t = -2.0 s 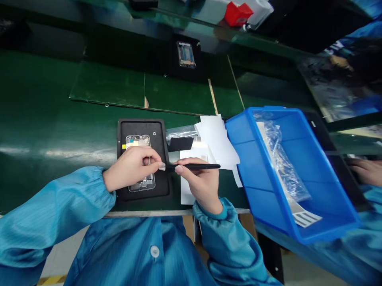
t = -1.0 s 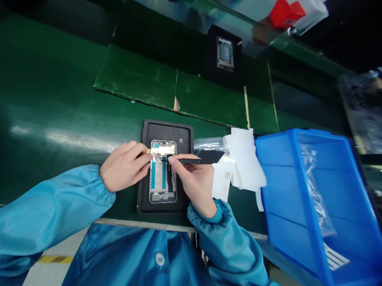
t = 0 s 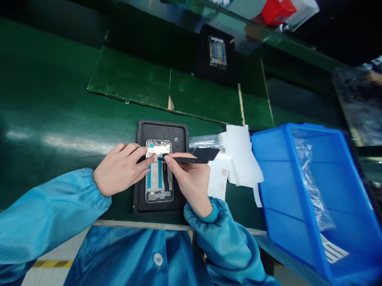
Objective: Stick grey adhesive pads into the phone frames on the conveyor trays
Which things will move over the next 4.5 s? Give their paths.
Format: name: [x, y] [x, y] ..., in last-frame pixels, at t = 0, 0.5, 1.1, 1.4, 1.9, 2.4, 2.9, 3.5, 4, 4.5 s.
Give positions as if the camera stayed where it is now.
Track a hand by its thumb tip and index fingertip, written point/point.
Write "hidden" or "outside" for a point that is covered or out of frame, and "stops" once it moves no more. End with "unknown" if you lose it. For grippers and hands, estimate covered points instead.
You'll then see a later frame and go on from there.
black tweezers: [184, 160] [188, 160] [189, 157] [209, 162] [242, 156] [237, 162] [248, 162] [260, 154] [259, 159] [234, 162]
black tray with phone frame: [161, 168] [161, 168] [161, 168] [157, 172] [61, 172] [61, 172] [61, 172] hidden hidden hidden
black tray with phone frame: [217, 54] [217, 54] [217, 54] [217, 54] [217, 54] [225, 47] [165, 47] [141, 164] [150, 167] [150, 167]
left hand: [146, 167]/[153, 157] [146, 171]/[154, 161] [141, 161]/[135, 157] [128, 157]/[118, 162] [121, 91]/[113, 95] [220, 81]/[216, 72] [162, 39]/[151, 38] [153, 119]/[155, 111] [194, 149]/[196, 140] [198, 145]/[194, 144]
right hand: [167, 156]/[169, 157] [171, 156]/[172, 156] [174, 155]/[171, 153] [191, 160]/[186, 157] [234, 151]/[229, 149] [230, 155]/[233, 155] [240, 154]/[241, 154] [246, 145]/[243, 142] [243, 150]/[239, 147] [220, 156]/[221, 152]

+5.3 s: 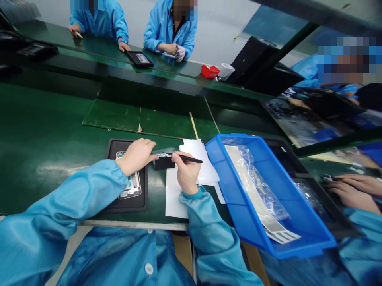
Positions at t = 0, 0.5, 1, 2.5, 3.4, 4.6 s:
black tweezers: [185, 157] [143, 153] [141, 151] [200, 168] [208, 189] [208, 187]
grey adhesive pad: hidden hidden hidden hidden [188, 184] [180, 182]
left hand: [155, 155]/[154, 147] [119, 155]/[122, 154] [120, 158]/[122, 158] [115, 155]/[125, 149] [181, 181]/[183, 179] [179, 180]/[178, 183]
right hand: [173, 153]/[175, 152] [129, 155]/[131, 157] [128, 153]/[131, 155] [181, 163]/[184, 162] [196, 185]/[197, 184] [191, 182]/[193, 181]

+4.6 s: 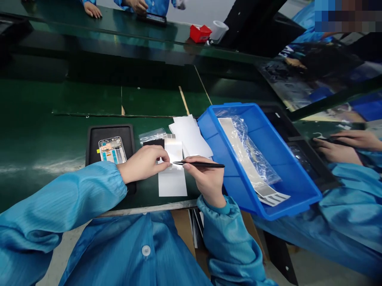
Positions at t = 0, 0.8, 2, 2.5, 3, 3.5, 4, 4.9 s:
black tweezers: [200, 164] [155, 150] [131, 144] [128, 147] [127, 147] [129, 147] [130, 146] [132, 145]
grey adhesive pad: [171, 164] [133, 157] [112, 151] [109, 153] [110, 153] stops
left hand: [169, 163]/[169, 165] [114, 148]/[117, 146] [99, 152]/[109, 151] [94, 145]/[101, 148] [95, 147]/[102, 149] [100, 155]/[111, 152] stops
right hand: [182, 163]/[184, 160] [142, 152]/[145, 150] [119, 146]/[123, 147] [115, 148]/[119, 149] [116, 148]/[119, 149] [116, 149]/[119, 149] [118, 148]/[121, 148] [118, 147]/[122, 148]

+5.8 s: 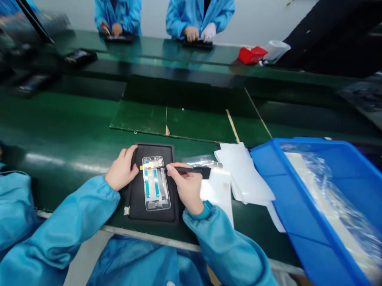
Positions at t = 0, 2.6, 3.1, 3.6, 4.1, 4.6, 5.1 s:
black tweezers: [181, 169] hidden hidden [162, 186] [162, 192] [163, 191] [172, 195]
black tray with phone frame: [152, 183] hidden outside outside hidden hidden hidden
black tray with phone frame: [198, 44] [198, 44] [198, 44] [198, 44] [198, 44] [162, 94] [132, 119]
left hand: [132, 163]/[135, 145] [180, 145]/[174, 153] [178, 142]/[174, 149] [179, 142]/[174, 148] [197, 121]/[192, 118] [168, 100]/[162, 99] [113, 101]/[114, 102]

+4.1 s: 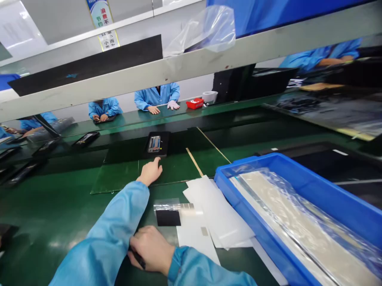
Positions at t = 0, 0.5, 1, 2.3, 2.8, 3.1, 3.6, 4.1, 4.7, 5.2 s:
black tweezers: [138, 258] [138, 257] [141, 259] [199, 221] [197, 222] [197, 220] [199, 215] [201, 213] [192, 212] [148, 215]
black tray with phone frame: [156, 144] [142, 150] [113, 180] [131, 247] stops
grey adhesive pad: hidden hidden hidden hidden hidden hidden hidden hidden [171, 212] [129, 227]
clear film strip with black patch: [169, 213] [169, 213] [169, 213] [175, 210] [176, 213] [175, 213] [178, 211] [179, 210] [170, 209] [170, 209]
left hand: [162, 168]/[159, 166] [135, 158]/[132, 157] [90, 171]/[93, 171] [171, 209]/[172, 205] [173, 211]/[173, 211] [173, 212]/[173, 211] [175, 211]/[173, 210] [175, 211]/[173, 213] [131, 209]/[134, 205] [129, 224]/[134, 218]
right hand: [131, 256]/[136, 250] [132, 253]/[136, 250] [127, 256]/[132, 259] [182, 219]/[183, 213] [180, 218]/[184, 213] [180, 218]/[184, 214] [183, 212]/[187, 209] [185, 209]/[191, 207] [177, 211]/[183, 208] [135, 221]/[142, 220]

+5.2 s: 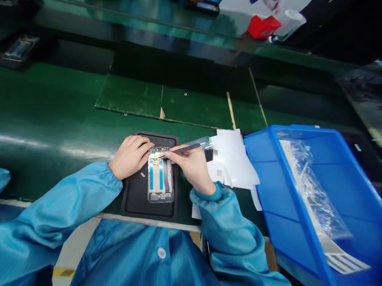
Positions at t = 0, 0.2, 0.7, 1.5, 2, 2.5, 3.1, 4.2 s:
black tweezers: [180, 150] [180, 150] [178, 151] [178, 152] [177, 153] [278, 193] [247, 178] [255, 180]
left hand: [151, 152]/[154, 147] [151, 157]/[155, 154] [151, 157]/[154, 154] [151, 157]/[154, 154] [154, 165]/[155, 162] [150, 167]/[156, 162] [213, 172]/[213, 168] [211, 171]/[212, 169]
right hand: [164, 152]/[168, 152] [163, 153]/[169, 153] [161, 153]/[165, 154] [161, 154]/[165, 154] [161, 155]/[164, 155] [245, 180]/[253, 179] [232, 174]/[233, 171] [237, 175]/[239, 174]

